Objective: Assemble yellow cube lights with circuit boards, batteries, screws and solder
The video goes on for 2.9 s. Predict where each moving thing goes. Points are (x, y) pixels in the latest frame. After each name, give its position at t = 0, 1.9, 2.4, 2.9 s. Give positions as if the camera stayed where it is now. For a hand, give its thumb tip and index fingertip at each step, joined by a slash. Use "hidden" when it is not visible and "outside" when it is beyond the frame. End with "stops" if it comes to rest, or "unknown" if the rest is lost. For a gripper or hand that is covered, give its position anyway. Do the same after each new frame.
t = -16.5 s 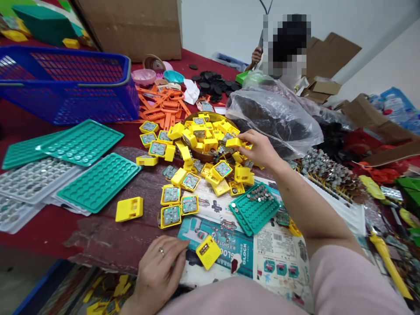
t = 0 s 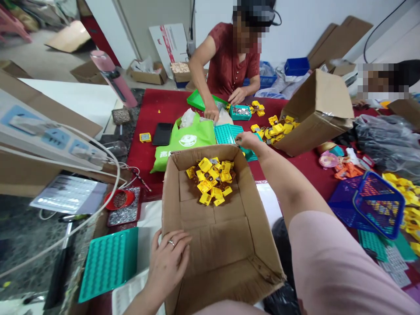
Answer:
stack of teal battery trays: (249, 151) (251, 142) hidden hidden
left hand: (185, 244)/(193, 241) (187, 244)/(193, 240) (187, 243)/(192, 239) (194, 206)/(197, 193)
right hand: (233, 143)/(236, 139) (244, 154)/(246, 151) unknown

